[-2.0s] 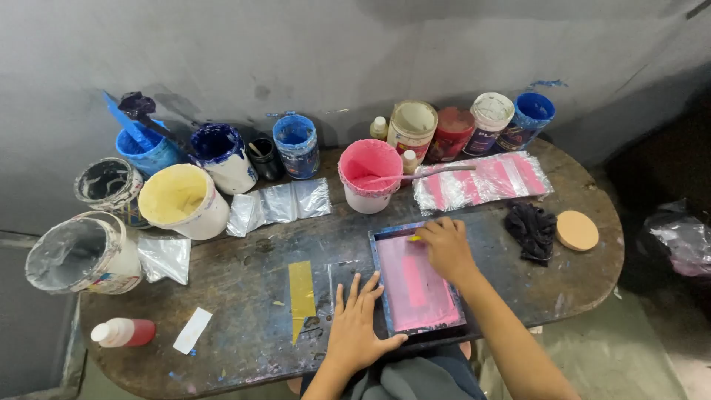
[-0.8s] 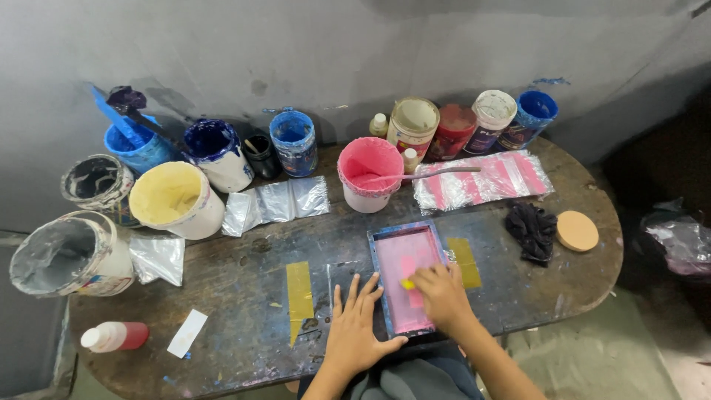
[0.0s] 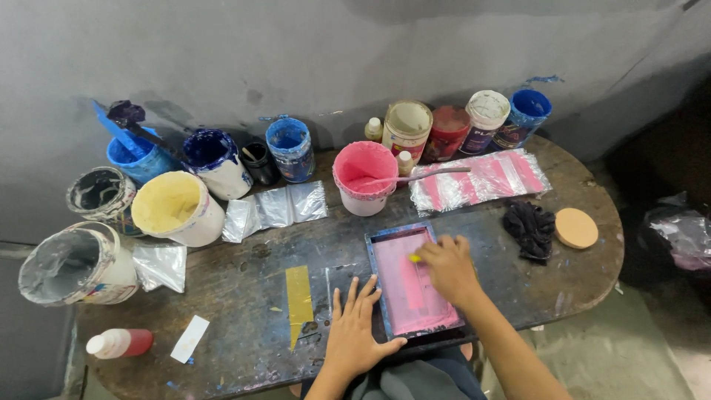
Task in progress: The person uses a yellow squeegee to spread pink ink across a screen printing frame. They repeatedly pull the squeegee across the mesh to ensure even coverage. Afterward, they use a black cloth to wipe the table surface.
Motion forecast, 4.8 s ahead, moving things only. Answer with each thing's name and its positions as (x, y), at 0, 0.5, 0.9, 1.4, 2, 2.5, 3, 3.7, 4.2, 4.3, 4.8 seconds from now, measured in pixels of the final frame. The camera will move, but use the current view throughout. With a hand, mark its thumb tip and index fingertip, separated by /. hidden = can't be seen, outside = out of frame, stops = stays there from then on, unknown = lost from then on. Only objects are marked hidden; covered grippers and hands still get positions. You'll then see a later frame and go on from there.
yellow squeegee: (418, 258) (431, 311) (397, 241) (416, 327) (411, 257) (422, 299) (396, 236) (359, 235) stops
left hand: (405, 342)/(379, 290) (406, 342)/(379, 290) (405, 340)/(377, 290) (406, 340)/(380, 290) (406, 341)/(380, 290) (405, 340)/(379, 290) (405, 342)/(379, 292) (386, 311)/(373, 306) (393, 300)/(370, 312) (394, 299)/(370, 313) (382, 293)/(370, 306)
right hand: (436, 262)/(416, 254) (446, 311)/(433, 311) (409, 243)/(397, 238) (433, 329)/(417, 326) (429, 258)/(414, 255) (444, 300)/(420, 300) (402, 228)/(396, 228) (468, 257)/(461, 253) (458, 269)/(452, 259) stops

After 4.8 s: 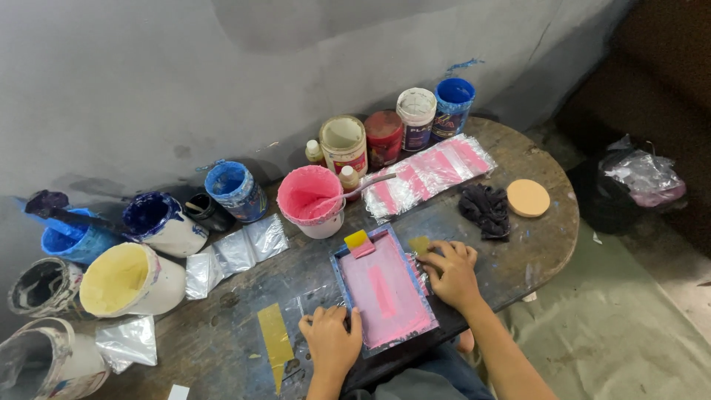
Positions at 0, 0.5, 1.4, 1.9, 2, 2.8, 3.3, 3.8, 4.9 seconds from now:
blue screen printing frame with pink mesh: (383, 289) (347, 298) (343, 307) (343, 306) (344, 305) (345, 305) (343, 306) (334, 308) (260, 323)
left hand: (355, 311)/(348, 327) (317, 321)/(314, 335) (313, 329)/(309, 345) (316, 327)/(311, 345) (316, 327)/(312, 345) (301, 334)/(293, 311) (300, 339)/(289, 313) (304, 339)/(298, 330) (231, 370)/(214, 357)
right hand: (427, 266)/(418, 262) (427, 264)/(418, 258) (398, 287)/(386, 283) (386, 306)/(376, 298) (386, 307)/(377, 299) (401, 297)/(391, 280) (383, 318)/(379, 292) (376, 325)/(371, 290) (312, 379)/(302, 340)

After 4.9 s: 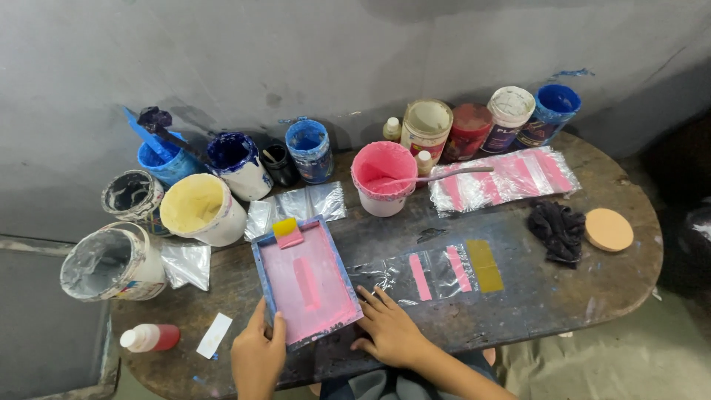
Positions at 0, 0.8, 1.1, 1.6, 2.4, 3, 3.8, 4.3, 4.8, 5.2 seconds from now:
blue screen printing frame with pink mesh: (307, 281) (351, 281) (377, 285) (377, 286) (383, 286) (389, 286) (387, 287) stops
left hand: (277, 316)/(261, 300) (321, 315)/(309, 291) (345, 315)/(334, 293) (348, 314)/(335, 293) (354, 314)/(341, 294) (360, 315)/(347, 295) (366, 317)/(345, 293) (359, 316)/(346, 293) (353, 316)/(343, 294) (354, 316)/(340, 295)
right hand: (348, 346)/(344, 308) (444, 291)/(425, 261) (440, 287)/(426, 264) (437, 285)/(429, 263) (436, 285)/(429, 263) (436, 286)/(430, 264) (440, 286)/(431, 267) stops

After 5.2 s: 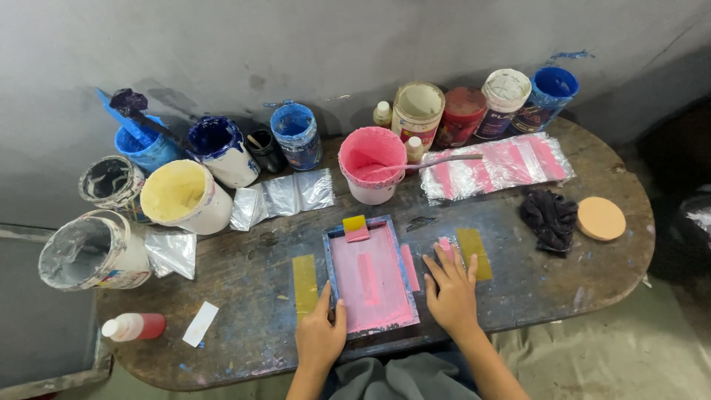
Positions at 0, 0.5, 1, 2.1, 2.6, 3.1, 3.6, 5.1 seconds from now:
yellow squeegee: (355, 228) (355, 228) (355, 228) (355, 228) (355, 228) (360, 247) (370, 297) (368, 305)
left hand: (341, 304)/(328, 284) (345, 305)/(332, 283) (324, 295)/(323, 274) (323, 284)/(321, 266) (332, 238)/(332, 224) (334, 240)/(339, 227) stops
right hand: (428, 275)/(424, 258) (428, 276)/(424, 258) (433, 275)/(425, 263) (436, 269)/(429, 255) (380, 227)/(366, 217) (372, 245)/(366, 243) (396, 299)/(377, 290) (395, 305)/(375, 299)

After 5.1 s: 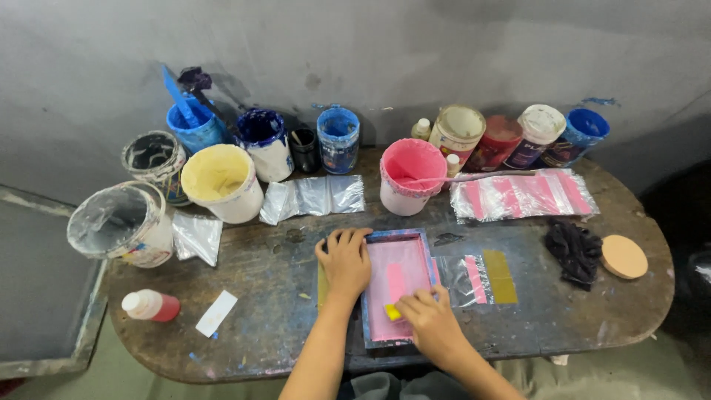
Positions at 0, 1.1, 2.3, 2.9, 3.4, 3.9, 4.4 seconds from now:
yellow squeegee: (394, 312) (410, 306) (417, 308) (398, 319) (387, 259) (394, 319) (403, 260)
right hand: (417, 318)/(399, 308) (428, 309)/(411, 303) (438, 315)/(421, 306) (411, 326)/(404, 327) (398, 262)/(390, 258) (419, 326)/(399, 316) (421, 267)/(405, 259)

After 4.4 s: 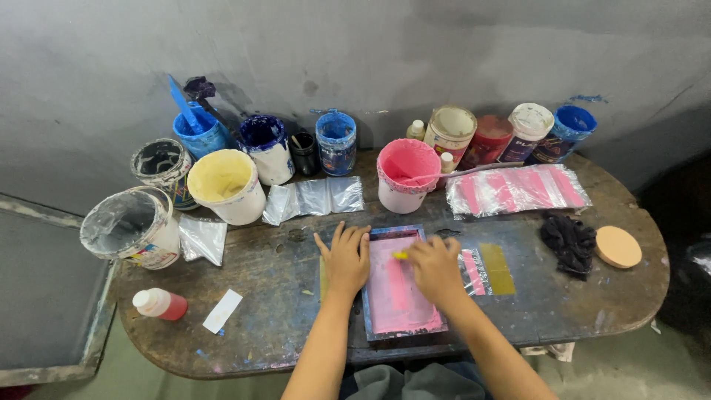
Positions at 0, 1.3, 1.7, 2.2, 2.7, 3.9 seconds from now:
yellow squeegee: (402, 256) (392, 248) (382, 263) (394, 324) (374, 245) (394, 242)
right hand: (420, 261)/(404, 255) (400, 251)/(395, 251) (393, 264)/(385, 260) (411, 320)/(396, 321) (382, 244)/(375, 245) (404, 243)/(395, 241)

